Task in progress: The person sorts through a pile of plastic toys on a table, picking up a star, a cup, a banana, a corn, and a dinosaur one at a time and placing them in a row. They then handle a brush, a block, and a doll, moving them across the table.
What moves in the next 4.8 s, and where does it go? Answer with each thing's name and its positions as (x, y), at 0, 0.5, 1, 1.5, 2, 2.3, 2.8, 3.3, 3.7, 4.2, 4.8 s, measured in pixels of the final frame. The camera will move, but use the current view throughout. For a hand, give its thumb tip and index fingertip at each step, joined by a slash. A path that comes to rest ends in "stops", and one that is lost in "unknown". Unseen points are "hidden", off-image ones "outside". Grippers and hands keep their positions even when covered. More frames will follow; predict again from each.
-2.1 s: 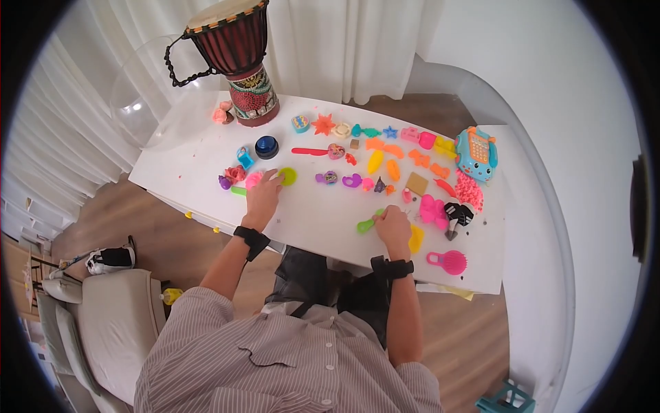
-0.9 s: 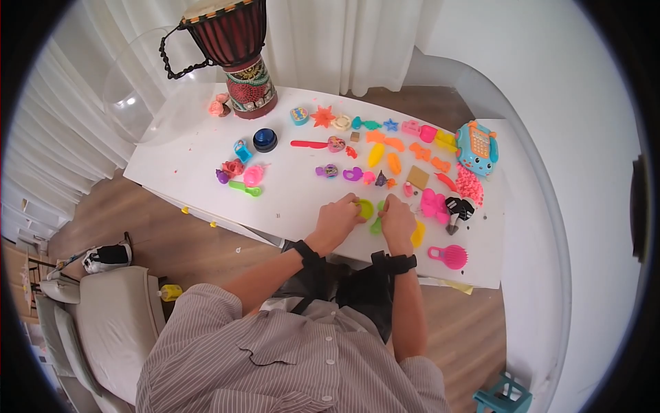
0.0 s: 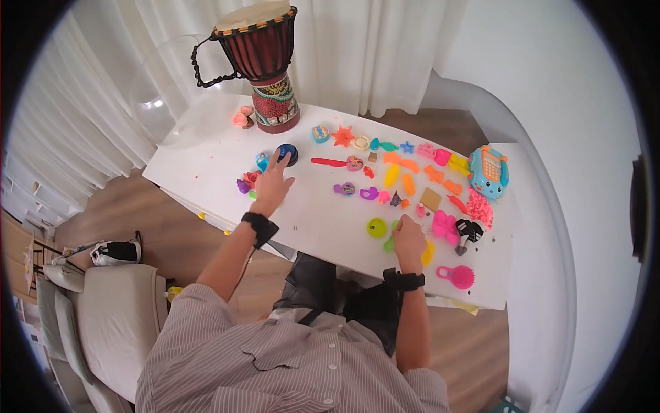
dark blue round bowl: (287, 155) (289, 152) (299, 173) (325, 207) (351, 219) stops
pink scalloped disc: (274, 188) (274, 188) (274, 188) (274, 188) (274, 188) (274, 188) (274, 182) (274, 166) (317, 206) (322, 211) (322, 211)
small pale pink cup: (280, 183) (280, 183) (280, 183) (280, 183) (280, 183) (280, 183) (280, 183) (280, 183) (280, 183) (288, 188) (304, 194)
left hand: (294, 181)/(290, 157) (292, 167)/(290, 142) (297, 175)/(298, 165) (325, 209)/(326, 193) (347, 221)/(344, 200) (282, 200)/(274, 181) (271, 187)/(268, 178) (265, 165)/(263, 166) (306, 210)/(306, 207) (294, 199)/(292, 188) (306, 204)/(304, 190)

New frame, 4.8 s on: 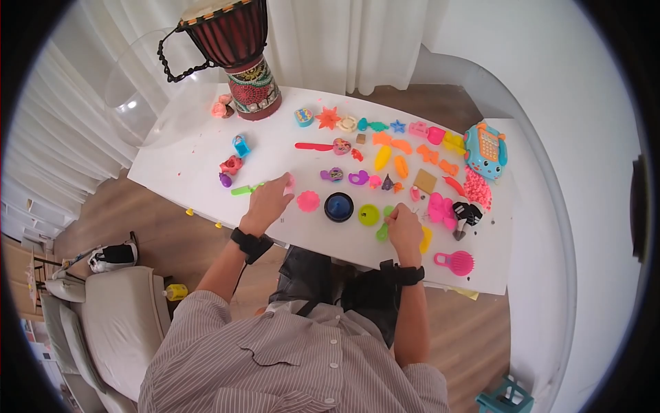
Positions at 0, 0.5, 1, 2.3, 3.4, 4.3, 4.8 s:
small pale pink cup: (289, 184) (308, 169) stops
long green toy utensil: (243, 190) (243, 190) (253, 190) (282, 190) stops
blue toy basket: (241, 148) (241, 148) (241, 148) (280, 160) (289, 170) stops
small round blue picture toy: (238, 139) (238, 139) (238, 139) (238, 139) (238, 141) (282, 125) (282, 125)
red flower-shaped toy: (231, 164) (231, 164) (231, 164) (231, 164) hidden (222, 166) (263, 145)
left hand: (291, 194)/(289, 179) (306, 176)/(309, 166) (255, 207)/(254, 188) (283, 179)/(281, 168) (255, 150)/(243, 148) (247, 170)/(240, 165) (274, 158)/(275, 143)

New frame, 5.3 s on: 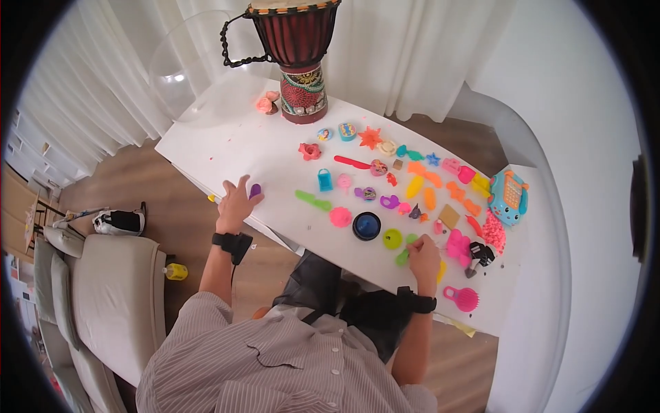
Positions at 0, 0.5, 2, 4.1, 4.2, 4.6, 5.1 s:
purple toy eggplant: (255, 191) (294, 174) stops
black, white and pink doll: (471, 251) (471, 251) (471, 251) (471, 251) (471, 251) (471, 243) (469, 238)
pink hairbrush: (463, 298) (463, 298) (463, 298) hidden hidden hidden (447, 241)
left hand: (259, 196)/(247, 175) (295, 182)/(300, 168) (247, 149)/(249, 152) stops
right hand: (408, 246)/(416, 246) (408, 246)/(416, 246) (522, 286)/(517, 295) (457, 260)/(490, 258) (458, 257)/(489, 256) (447, 241)/(478, 237) (450, 236)/(468, 231)

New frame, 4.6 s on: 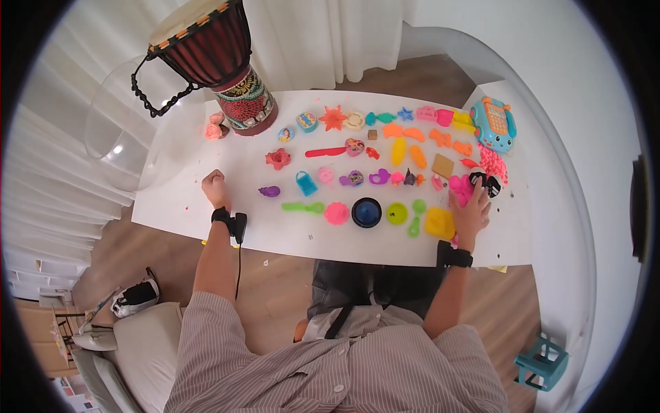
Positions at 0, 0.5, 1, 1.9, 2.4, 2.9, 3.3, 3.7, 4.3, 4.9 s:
lime green round lid: (396, 214) (396, 214) (396, 214) (396, 214) (396, 214) (393, 206) (387, 191) (372, 187) stops
green toy scoop: (417, 218) (417, 218) (417, 218) (417, 218) (417, 218) (409, 201) (400, 188) (387, 187) (389, 193) (389, 193)
purple toy eggplant: (269, 191) (269, 191) (269, 191) (269, 191) (269, 191) (269, 191) (269, 191) (269, 191) (269, 191) (285, 184)
black, white and pink doll: (474, 186) (471, 181) (470, 172) (340, 154) stops
pink hairbrush: hidden (453, 198) (459, 210) (459, 210) (459, 210) (456, 189) (454, 190) (454, 190) (453, 184) (456, 180)
yellow square tray: (439, 222) (439, 222) (439, 222) (439, 222) (439, 222) (422, 206) (410, 199) (397, 191) (401, 199) (401, 199)
pink toy slipper: hidden hidden hidden (453, 180) (453, 180) (457, 162) stops
left hand: (219, 181)/(220, 182) (219, 181)/(221, 182) (219, 181)/(221, 182) (219, 181)/(219, 183) (219, 181)/(220, 182) (219, 180)/(221, 181) (219, 179)/(220, 182) (219, 180)/(221, 181) (227, 175)/(233, 173) (292, 173)/(290, 161)
right hand: (450, 193)/(480, 178) (452, 188)/(468, 176) (465, 179)/(471, 172) (359, 180)/(355, 160) (427, 239)/(455, 199) (404, 216)/(428, 185) (395, 201)/(410, 186) (387, 196)/(401, 175) (430, 176)/(458, 162) (448, 174)/(454, 169)

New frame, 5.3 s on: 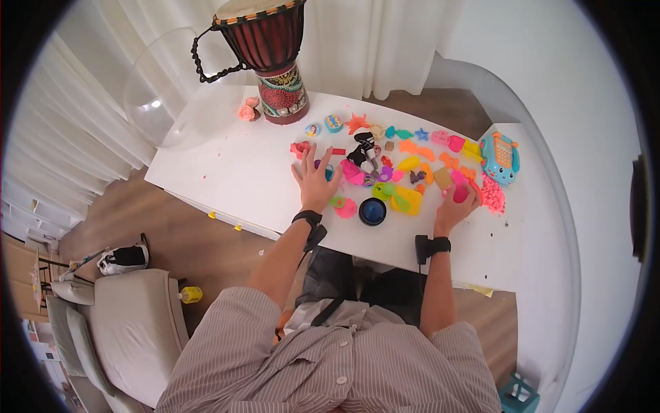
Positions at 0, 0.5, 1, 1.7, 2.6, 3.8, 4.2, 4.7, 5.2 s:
red flower-shaped toy: (300, 150) (301, 149) (313, 145) (317, 150) (325, 151) stops
pink hairbrush: (460, 192) (393, 162) (391, 169) stops
pink toy slipper: (459, 180) (459, 180) hidden hidden hidden (465, 183) (441, 174) (424, 174) (393, 161)
pink toy popsicle: (456, 144) (456, 144) (454, 142) (452, 141) (411, 134) (364, 158) stops
light pink toy piece: (440, 137) (440, 137) (440, 137) (437, 144) (408, 144) hidden hidden hidden hidden
left hand: (339, 169)/(331, 149) (340, 158)/(322, 137) (340, 160)/(325, 142) (339, 164)/(329, 148) (338, 162)/(335, 150) (338, 157)/(335, 146) (334, 155)/(337, 149) stops
right hand: (453, 186)/(465, 182) (388, 165)/(393, 150) (431, 137)/(452, 129) (434, 151)/(440, 139) (415, 148)/(413, 139) (423, 172)/(437, 149) (415, 183)/(429, 167) (415, 177)/(416, 172) (393, 168)/(396, 154)

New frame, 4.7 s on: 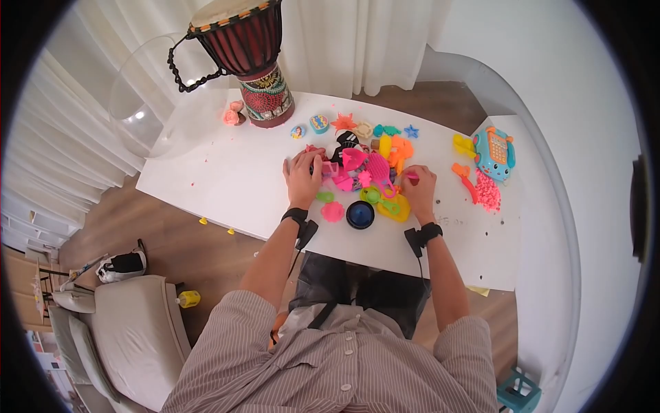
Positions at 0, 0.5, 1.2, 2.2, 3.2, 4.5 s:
pink toy slipper: (412, 174) (379, 163) (361, 168) stops
teal toy candy: (387, 130) (387, 130) (387, 130) (380, 129) (369, 136) (348, 167)
small blue star: (410, 131) (410, 131) (410, 131) (404, 128) (376, 138) hidden
right hand: (405, 177)/(406, 172) (380, 169)/(383, 154) (369, 203)/(388, 172) (365, 130)/(380, 116) (371, 144)/(365, 131) (336, 120)/(337, 120)

